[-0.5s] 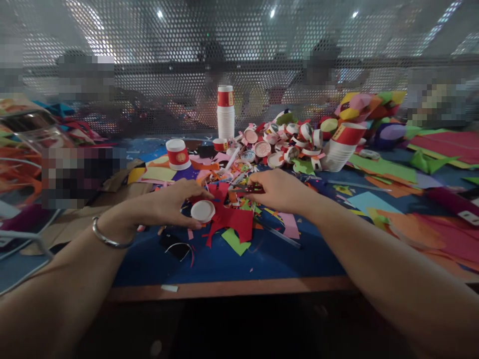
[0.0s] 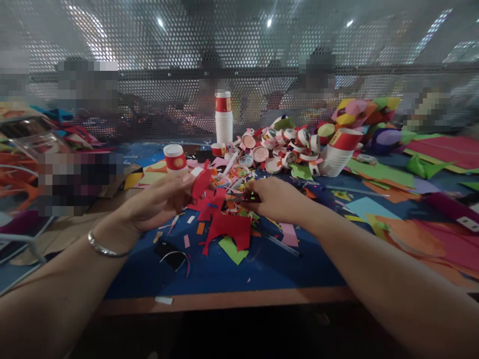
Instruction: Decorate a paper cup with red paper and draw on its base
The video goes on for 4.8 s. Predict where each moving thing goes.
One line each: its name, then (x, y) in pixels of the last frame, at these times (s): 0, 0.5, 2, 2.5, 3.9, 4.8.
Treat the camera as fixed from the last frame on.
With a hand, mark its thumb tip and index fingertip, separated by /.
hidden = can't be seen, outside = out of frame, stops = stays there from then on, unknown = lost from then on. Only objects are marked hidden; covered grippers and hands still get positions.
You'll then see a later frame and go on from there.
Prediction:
white paper cup base: (196, 175) hidden (205, 183) (201, 185) (206, 213) (225, 236)
dark-handled scissors: (249, 196) (246, 197) (226, 213) (235, 215) (317, 226) (317, 226)
small red paper scrap: (201, 182) (212, 192) stops
right hand: (243, 203)/(249, 201) (243, 204)/(247, 203) (219, 208)/(225, 217) (233, 223)/(240, 221) (317, 225)/(320, 229) (334, 247)/(349, 255)

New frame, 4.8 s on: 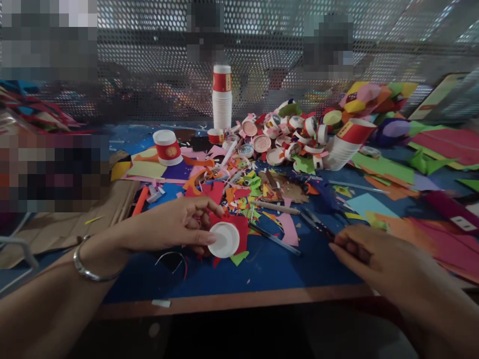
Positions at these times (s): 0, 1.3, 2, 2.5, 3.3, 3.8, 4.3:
white paper cup base: (224, 239) (183, 211) (180, 214) (178, 217) stops
large red paper piece: (239, 230) (239, 230) (228, 228) (211, 187) (212, 183) (205, 189) hidden
blue pen: (279, 242) (284, 244) (298, 242) (292, 229) (258, 234) (247, 248) (269, 243)
left hand: (219, 237)/(222, 220) (195, 217)/(201, 201) (212, 225)/(215, 222) (205, 201)/(205, 178) (213, 199)/(212, 201) (201, 186)/(195, 202) unknown
right hand: (331, 245)/(344, 252) (292, 250)/(295, 249) (310, 246)/(312, 248) (301, 233)/(301, 232) (258, 236)/(246, 230) (247, 251)/(230, 244) (274, 247)/(257, 235)

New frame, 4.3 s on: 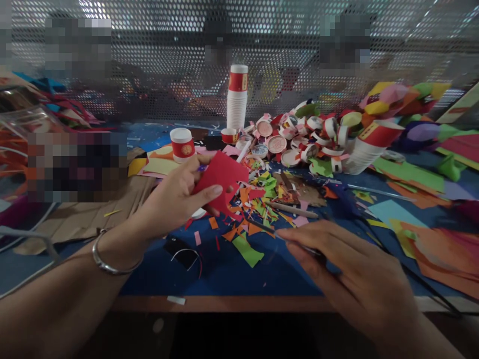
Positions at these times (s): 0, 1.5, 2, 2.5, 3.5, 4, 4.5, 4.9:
white paper cup base: (198, 211) (196, 206) (199, 186) (209, 194) (206, 201) (204, 201) (204, 201) hidden
large red paper piece: hidden (191, 164) (191, 164) (191, 164) hidden hidden (187, 156) (233, 196)
blue pen: (296, 244) (323, 245) (325, 248) (323, 252) (298, 247) (300, 247) (299, 244) (277, 243)
right hand: (297, 249)/(280, 236) (341, 253)/(331, 246) (337, 259)/(327, 249) (331, 265)/(323, 252) (312, 262)/(300, 251) (314, 261)/(304, 248) (308, 256)/(302, 245) (276, 229)/(268, 212)

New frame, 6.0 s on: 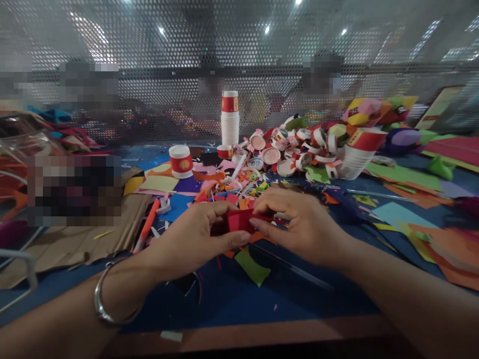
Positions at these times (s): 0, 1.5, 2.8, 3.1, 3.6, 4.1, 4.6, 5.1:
large red paper piece: (241, 220) (245, 208) (245, 214) (250, 214) (245, 214) (247, 214) (254, 211) (252, 199)
left hand: (257, 237)/(251, 228) (248, 217)/(242, 207) (244, 207)/(254, 217) (247, 211)/(261, 221) (252, 218)/(256, 230) (249, 214)/(252, 224) (245, 218)/(239, 224) (244, 211)/(234, 216)
right hand: (254, 219)/(258, 225) (247, 221)/(250, 190) (252, 222)/(248, 223) (256, 219)/(255, 223) (257, 215)/(259, 226) (253, 213)/(258, 214) (265, 204)/(262, 200) (357, 253)/(363, 256)

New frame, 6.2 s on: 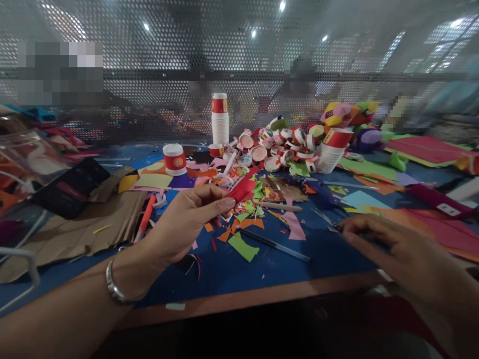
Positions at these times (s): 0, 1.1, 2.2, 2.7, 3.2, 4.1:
large red paper piece: (241, 189) (231, 179) (234, 195) (226, 190) (227, 195) (231, 200)
dark-handled scissors: (335, 227) (240, 185) (253, 185) (242, 196) (246, 199) (248, 206)
left hand: (239, 202)/(231, 206) (231, 192)/(226, 196) (237, 200)/(232, 196) (233, 197)/(223, 195) (235, 204)/(225, 189) (240, 208)/(240, 196)
right hand: (343, 231)/(345, 235) (247, 192)/(242, 197) (256, 184)/(253, 191) (248, 202)/(239, 205) (248, 206)/(245, 212) (250, 216)/(244, 216)

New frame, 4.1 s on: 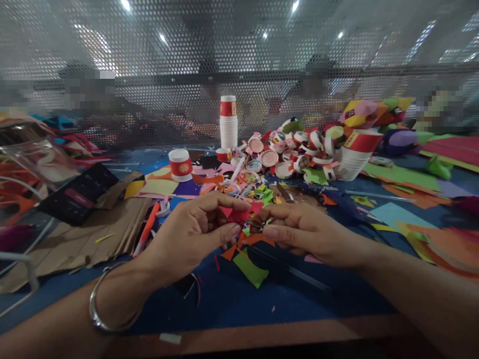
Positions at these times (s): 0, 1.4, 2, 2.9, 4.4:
left hand: (247, 226)/(248, 209) (234, 220)/(240, 208) (241, 215)/(233, 206) (237, 219)/(228, 184) (233, 205)/(226, 193)
right hand: (259, 236)/(253, 232) (258, 226)/(259, 211) (247, 219)/(243, 218) (249, 215)/(243, 217) (249, 209)/(248, 212)

